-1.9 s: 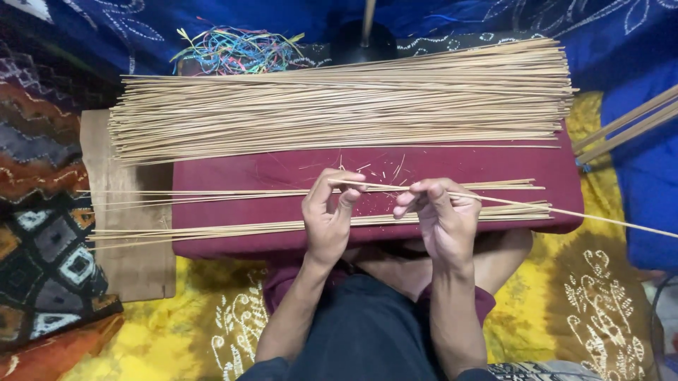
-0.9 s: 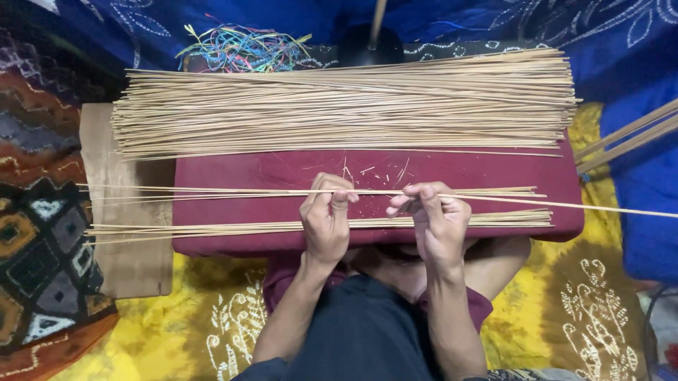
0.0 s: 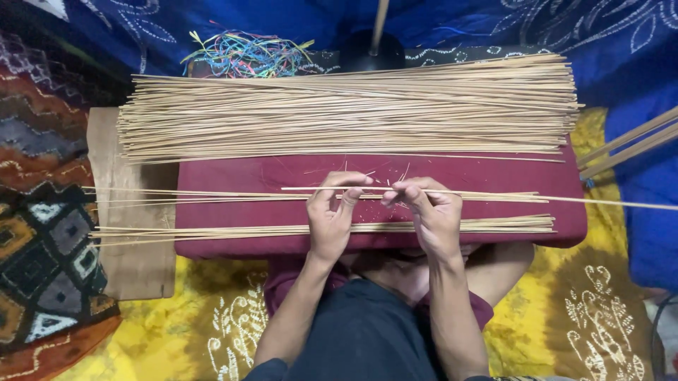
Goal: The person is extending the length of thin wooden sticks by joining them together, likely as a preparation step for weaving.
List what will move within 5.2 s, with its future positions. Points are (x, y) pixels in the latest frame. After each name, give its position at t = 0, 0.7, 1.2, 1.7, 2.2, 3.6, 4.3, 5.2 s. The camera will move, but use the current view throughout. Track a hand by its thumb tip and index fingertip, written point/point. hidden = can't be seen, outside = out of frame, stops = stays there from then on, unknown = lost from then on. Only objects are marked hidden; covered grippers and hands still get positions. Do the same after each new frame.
long thin wooden stick: (524, 197) (519, 172) (521, 161) (520, 190) (518, 194) (512, 204) (502, 201) (464, 192)
left hand: (360, 184)/(368, 182) (339, 181)/(348, 182) (329, 174)/(338, 176) (352, 185)/(361, 187) (358, 186)/(370, 190) (372, 189)/(382, 190) (357, 182)/(363, 186) (356, 186)/(366, 186)
right hand: (408, 187)/(398, 187) (419, 186)/(401, 171) (394, 192)/(444, 126) (466, 181)/(442, 187) (448, 186)/(426, 192) (427, 193)/(411, 194) (420, 192)/(408, 193) (429, 184)/(416, 188)

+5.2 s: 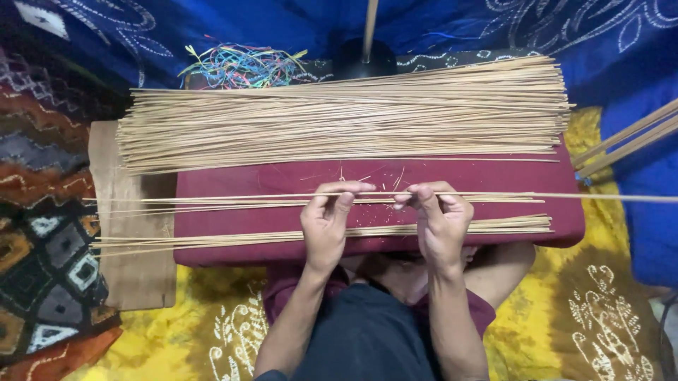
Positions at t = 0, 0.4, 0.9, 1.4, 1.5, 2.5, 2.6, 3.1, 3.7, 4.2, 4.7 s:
long thin wooden stick: (461, 194) (431, 197) (416, 195) (396, 194) (390, 196) (409, 189) (409, 189) (411, 187) (408, 190) (407, 191) (398, 194)
left hand: (353, 190)/(364, 190) (348, 187)/(366, 195) (362, 192)/(361, 192) (348, 186)/(348, 189) (358, 191)/(357, 195) (346, 186)/(346, 188) stops
right hand: (426, 187)/(414, 191) (415, 191)/(406, 193) (424, 187)/(407, 192) (415, 189)/(401, 190) (405, 192)/(393, 192) (416, 198)/(410, 193) (421, 195)/(412, 186) (399, 195)/(398, 196) (415, 192)/(409, 193) (405, 196)/(400, 197) (431, 189)/(414, 195)

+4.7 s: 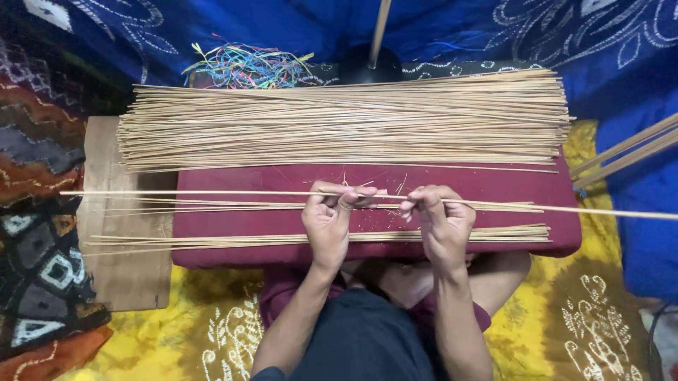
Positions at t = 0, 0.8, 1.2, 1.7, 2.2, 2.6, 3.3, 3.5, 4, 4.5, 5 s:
long thin wooden stick: (397, 197) (344, 198) (350, 199) (312, 199) (295, 198) (284, 198) (277, 199) (278, 195) (275, 202) (284, 199) (280, 198)
left hand: (350, 191)/(349, 193) (348, 189)/(341, 191) (367, 196)/(351, 193) (362, 194)/(341, 190) (370, 199)/(355, 199) (355, 196)/(341, 196) (362, 196)/(349, 196) (357, 194)/(345, 195) (359, 199)/(350, 205) (357, 198)/(348, 200) (351, 191)/(338, 194)
right hand: (430, 192)/(413, 197) (426, 199)/(413, 202) (414, 200)/(407, 201) (428, 198)/(419, 197) (409, 209)/(402, 207) (424, 205)/(416, 206) (444, 205)/(428, 205) (428, 209)/(423, 206) (418, 220)/(412, 219) (428, 211)/(421, 205) (428, 199)/(416, 201)

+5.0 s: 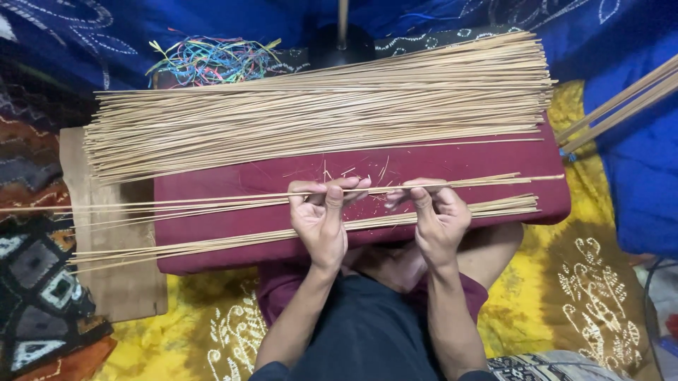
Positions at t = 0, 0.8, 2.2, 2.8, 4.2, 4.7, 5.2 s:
long thin wooden stick: (260, 196) (244, 189) (242, 195) (245, 216) (252, 200) stops
left hand: (333, 182)/(321, 187) (329, 174)/(318, 178) (327, 179)/(317, 182) (343, 186)/(352, 200) (339, 184)/(323, 187) (351, 191)/(337, 194) (342, 187)/(331, 187)
right hand: (413, 185)/(401, 187) (401, 173)/(391, 185) (414, 186)/(400, 172) (420, 179)/(407, 192) (416, 191)/(422, 190) (418, 185)/(428, 191) (404, 191)/(406, 187)

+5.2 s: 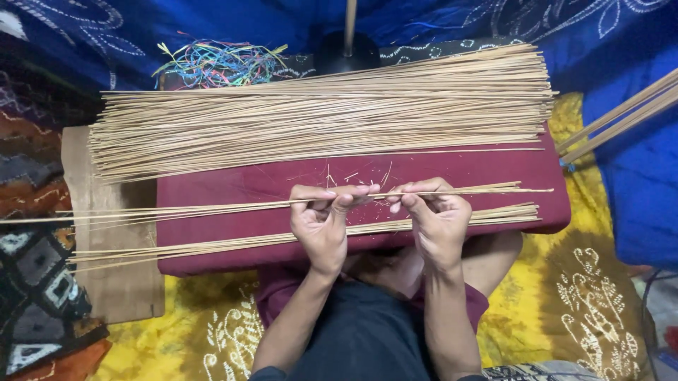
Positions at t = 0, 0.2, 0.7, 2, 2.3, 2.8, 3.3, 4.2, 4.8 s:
long thin wooden stick: (254, 204) (254, 206) (263, 206) (272, 197) (267, 195) (252, 194) (247, 192) (261, 183) (255, 191)
left hand: (346, 189)/(335, 189) (347, 191)/(339, 191) (349, 188)/(345, 191) (347, 187)/(336, 191) (349, 187)/(339, 191) (347, 177)/(336, 183) (330, 175)/(319, 180) (333, 178)/(327, 176) (328, 183)/(342, 183)
right hand: (406, 195)/(408, 192) (401, 199)/(409, 189) (411, 188)/(398, 191) (412, 189)/(399, 198) (403, 193)/(395, 199) (385, 206)/(381, 218) (386, 197)/(387, 210) (460, 177)/(446, 179) (422, 187)/(429, 174)

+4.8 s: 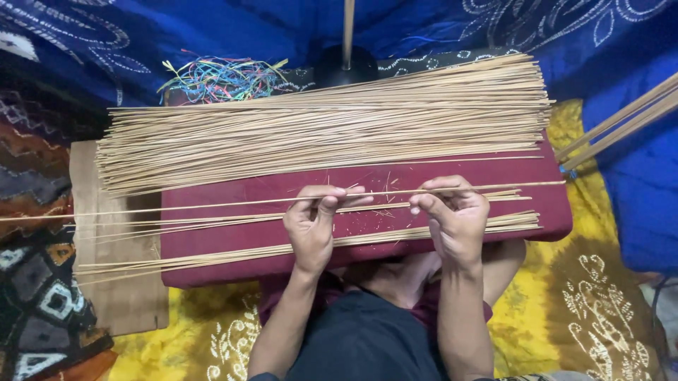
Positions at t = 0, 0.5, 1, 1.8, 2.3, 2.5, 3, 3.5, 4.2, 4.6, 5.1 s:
long thin wooden stick: (260, 202) (251, 194) (260, 208) (260, 206) (257, 228) (266, 199) (267, 200) (259, 210) (261, 212) (248, 218) (267, 206)
left hand: (330, 194)/(344, 194) (317, 184)/(329, 184) (363, 199)/(354, 201) (348, 196)/(339, 199) (362, 198)/(355, 203) (346, 189)/(342, 193) (343, 192)/(337, 194) (351, 200)/(344, 202) (346, 206)/(341, 211) (349, 209)/(344, 214) (346, 199)/(341, 203)
right hand: (422, 197)/(428, 185) (390, 193)/(396, 164) (416, 196)/(398, 200) (404, 214)/(390, 191) (410, 189)/(396, 200) (400, 191)/(394, 202) (396, 189)/(392, 205) (403, 204)/(397, 200) (401, 202)/(390, 212) (413, 229)/(388, 194) (398, 203)/(392, 210)

